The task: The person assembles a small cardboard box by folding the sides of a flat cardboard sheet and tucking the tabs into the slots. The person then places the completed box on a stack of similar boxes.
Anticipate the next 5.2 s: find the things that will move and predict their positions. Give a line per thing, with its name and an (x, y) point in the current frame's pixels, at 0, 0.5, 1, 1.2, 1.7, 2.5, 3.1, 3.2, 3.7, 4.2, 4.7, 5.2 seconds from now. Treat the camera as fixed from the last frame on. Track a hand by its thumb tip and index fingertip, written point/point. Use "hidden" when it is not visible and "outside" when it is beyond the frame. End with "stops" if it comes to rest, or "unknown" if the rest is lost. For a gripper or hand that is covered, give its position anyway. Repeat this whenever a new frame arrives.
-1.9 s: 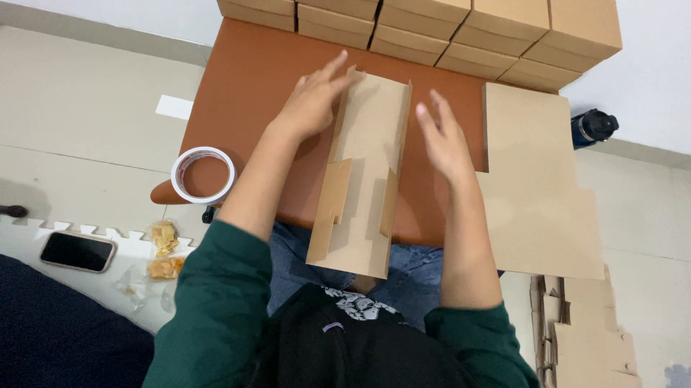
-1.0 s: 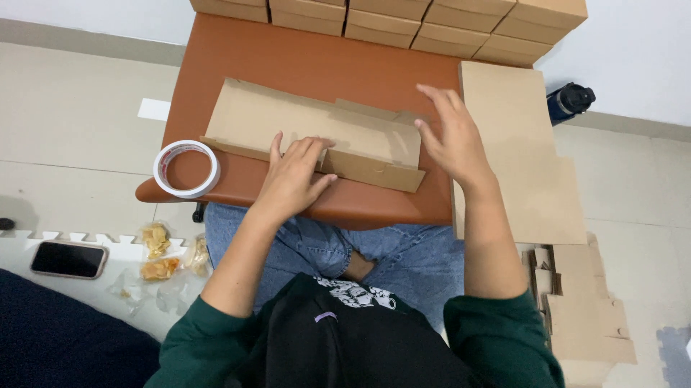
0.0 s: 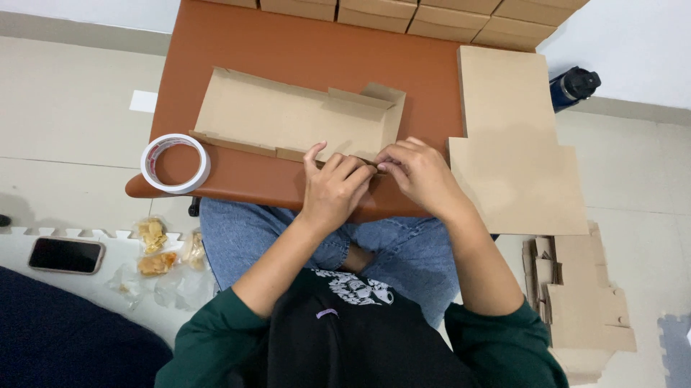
small brown cardboard box: (302, 122) (301, 122) (301, 120) (299, 117) (303, 120) (365, 128) (358, 129) (359, 128) (357, 128) (361, 131) stops
left hand: (371, 172)/(371, 174) (370, 177)/(364, 187) (371, 173)/(361, 184) (369, 171)/(359, 182) (365, 175)/(370, 166) (294, 161)/(308, 157) (303, 193)/(298, 195) (304, 195)/(300, 195) (282, 190)/(277, 202) (318, 185)/(312, 184) (320, 177)/(314, 180) (318, 175)/(313, 176)
right hand: (384, 164)/(379, 163) (385, 164)/(385, 167) (379, 165)/(378, 166) (379, 167)/(377, 167) (383, 166)/(384, 170) (423, 174)/(391, 184) (352, 173)/(351, 173) (350, 174)/(350, 173) (361, 168)/(359, 168) (328, 198)/(329, 202) (323, 197)/(324, 200) (322, 193)/(323, 198)

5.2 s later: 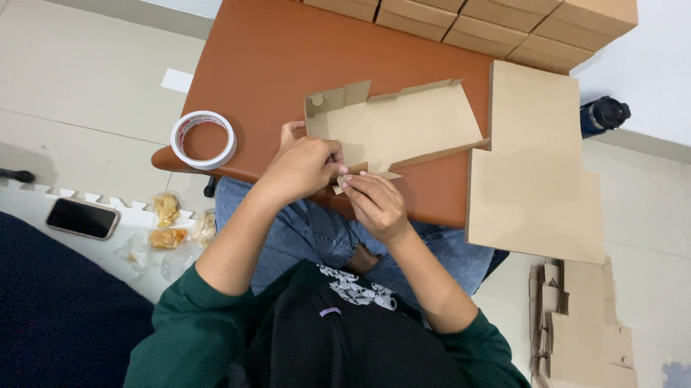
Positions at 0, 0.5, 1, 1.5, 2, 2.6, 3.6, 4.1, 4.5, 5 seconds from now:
small brown cardboard box: (392, 131) (391, 128) (391, 122) (387, 120) (383, 122) (364, 123) (381, 127) (381, 127) (383, 122) (390, 125)
left hand: (341, 169)/(335, 170) (343, 193)/(339, 170) (340, 189)/(332, 176) (329, 175)/(328, 174) (360, 166)/(363, 167) (357, 169)/(351, 173) (359, 175)/(356, 180) (362, 173)/(358, 177) (359, 173)/(353, 179) (363, 186)/(359, 163)
right hand: (344, 187)/(344, 191) (355, 181)/(349, 174) (341, 165)/(329, 166) (342, 154)/(334, 158) (412, 166)/(413, 158) (374, 166)/(366, 161) (374, 163)/(372, 164) (372, 163)/(373, 166) (366, 162)/(367, 167) (372, 164)/(367, 167)

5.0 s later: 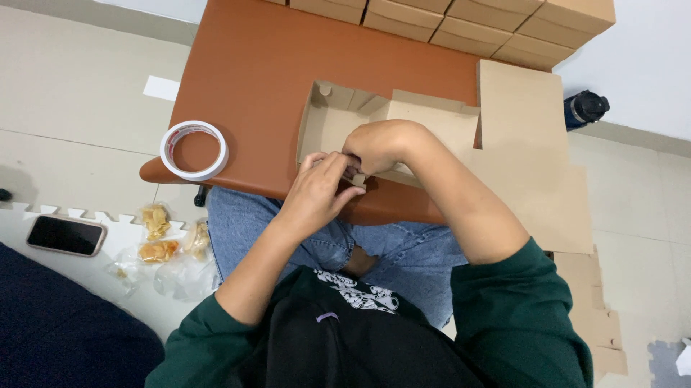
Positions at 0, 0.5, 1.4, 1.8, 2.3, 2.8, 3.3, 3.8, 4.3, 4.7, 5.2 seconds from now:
small brown cardboard box: (384, 129) (386, 130) (402, 110) (401, 110) (369, 117) (373, 117) (375, 118) (374, 118) (378, 117) (381, 104) (371, 109)
left hand: (360, 192)/(356, 169) (358, 176)/(352, 168) (368, 200)/(395, 187) (350, 139)/(377, 132) (376, 170)/(371, 168) (382, 168)/(378, 163) (384, 168)/(379, 164) (381, 167)/(378, 164) (375, 182)/(384, 170) (368, 167)/(378, 158) (368, 168)/(389, 144)
right hand: (367, 169)/(363, 172) (365, 161)/(360, 168) (447, 127)/(425, 117) (374, 181)/(374, 166) (391, 182)/(390, 179) (390, 180)/(391, 186) (384, 182)/(385, 192) (391, 177)/(388, 191) (393, 176)/(389, 190) (408, 168)/(405, 163) (385, 161)/(371, 152)

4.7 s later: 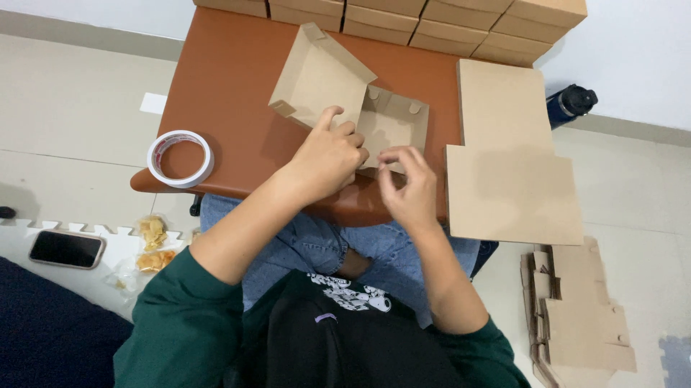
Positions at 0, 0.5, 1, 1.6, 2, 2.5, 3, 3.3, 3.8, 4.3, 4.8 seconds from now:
small brown cardboard box: (354, 106) (347, 111) (347, 117) (350, 119) (348, 119) (352, 119) (359, 128) (359, 129) (360, 124) (357, 112) (350, 124)
left hand: (347, 168)/(357, 159) (348, 169)/(366, 144) (351, 170)/(368, 150) (300, 168)/(289, 138) (296, 162)/(296, 162) (310, 153)/(305, 151) (314, 163)/(310, 164) (315, 167)/(313, 166) (317, 170)/(315, 168) (311, 168)/(324, 151) (320, 178)/(321, 167)
right hand: (383, 166)/(378, 161) (365, 161)/(351, 153) (374, 165)/(366, 168) (376, 166)/(373, 164) (356, 172)/(351, 153) (335, 166)/(333, 171) (325, 179)/(327, 186) (320, 184)/(324, 190) (324, 177)/(324, 182) (328, 158)/(319, 145) (328, 177)/(319, 174)

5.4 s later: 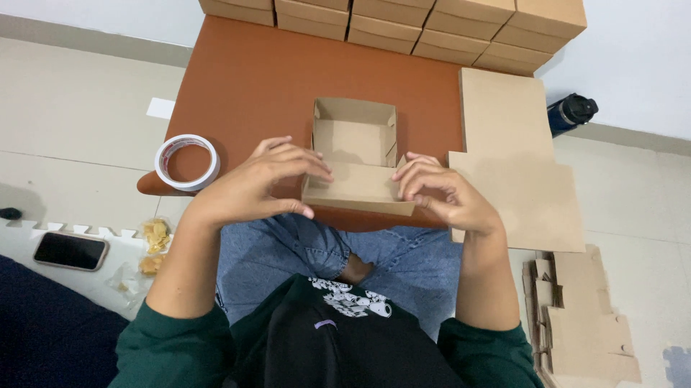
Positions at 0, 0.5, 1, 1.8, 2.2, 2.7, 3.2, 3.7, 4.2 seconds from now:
small brown cardboard box: (355, 157) (385, 149) (394, 148) (394, 149) (395, 146) (386, 137) (383, 125) (371, 117) (352, 123)
left hand: (315, 221)/(327, 179) (409, 202)/(413, 191) (417, 199)/(405, 200) (420, 203)/(412, 213) (423, 201)/(418, 202) (422, 194)/(424, 184) (413, 177)/(414, 159) (382, 214)/(400, 197) (310, 105)/(302, 88)
right hand: (405, 199)/(404, 207) (462, 162)/(451, 145) (437, 189)/(439, 189) (431, 202)/(425, 204) (435, 194)/(425, 192) (431, 184)/(424, 183) (446, 167)/(452, 166) (443, 89)/(430, 87) (394, 113)/(419, 66)

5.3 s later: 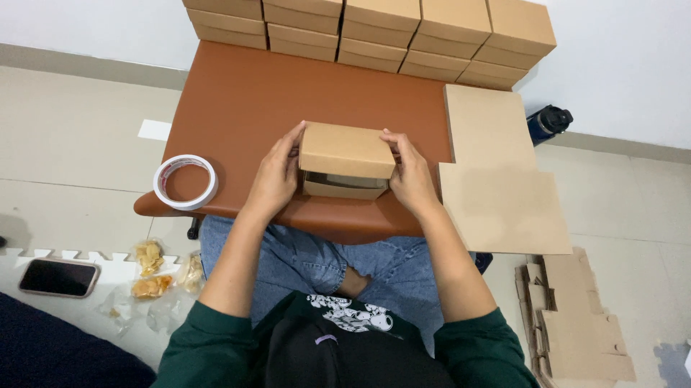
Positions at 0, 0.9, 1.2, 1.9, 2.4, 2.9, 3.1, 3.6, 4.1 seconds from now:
small brown cardboard box: (345, 160) (347, 158) (345, 158) (346, 155) (345, 154) (346, 154) (346, 153) (336, 72) outside
left hand: (296, 160)/(305, 120) (307, 188)/(313, 166) (308, 186)/(312, 165) (318, 186)/(309, 163) (330, 186)/(309, 164) (316, 179)/(311, 166) (313, 179)/(312, 167) (296, 93)/(293, 76) outside
right hand: (392, 162)/(382, 139) (388, 192)/(382, 167) (385, 190)/(378, 168) (376, 187)/(379, 166) (376, 187)/(380, 168) (376, 185)/(378, 171) (379, 186)/(378, 173) (371, 107)/(371, 94) outside

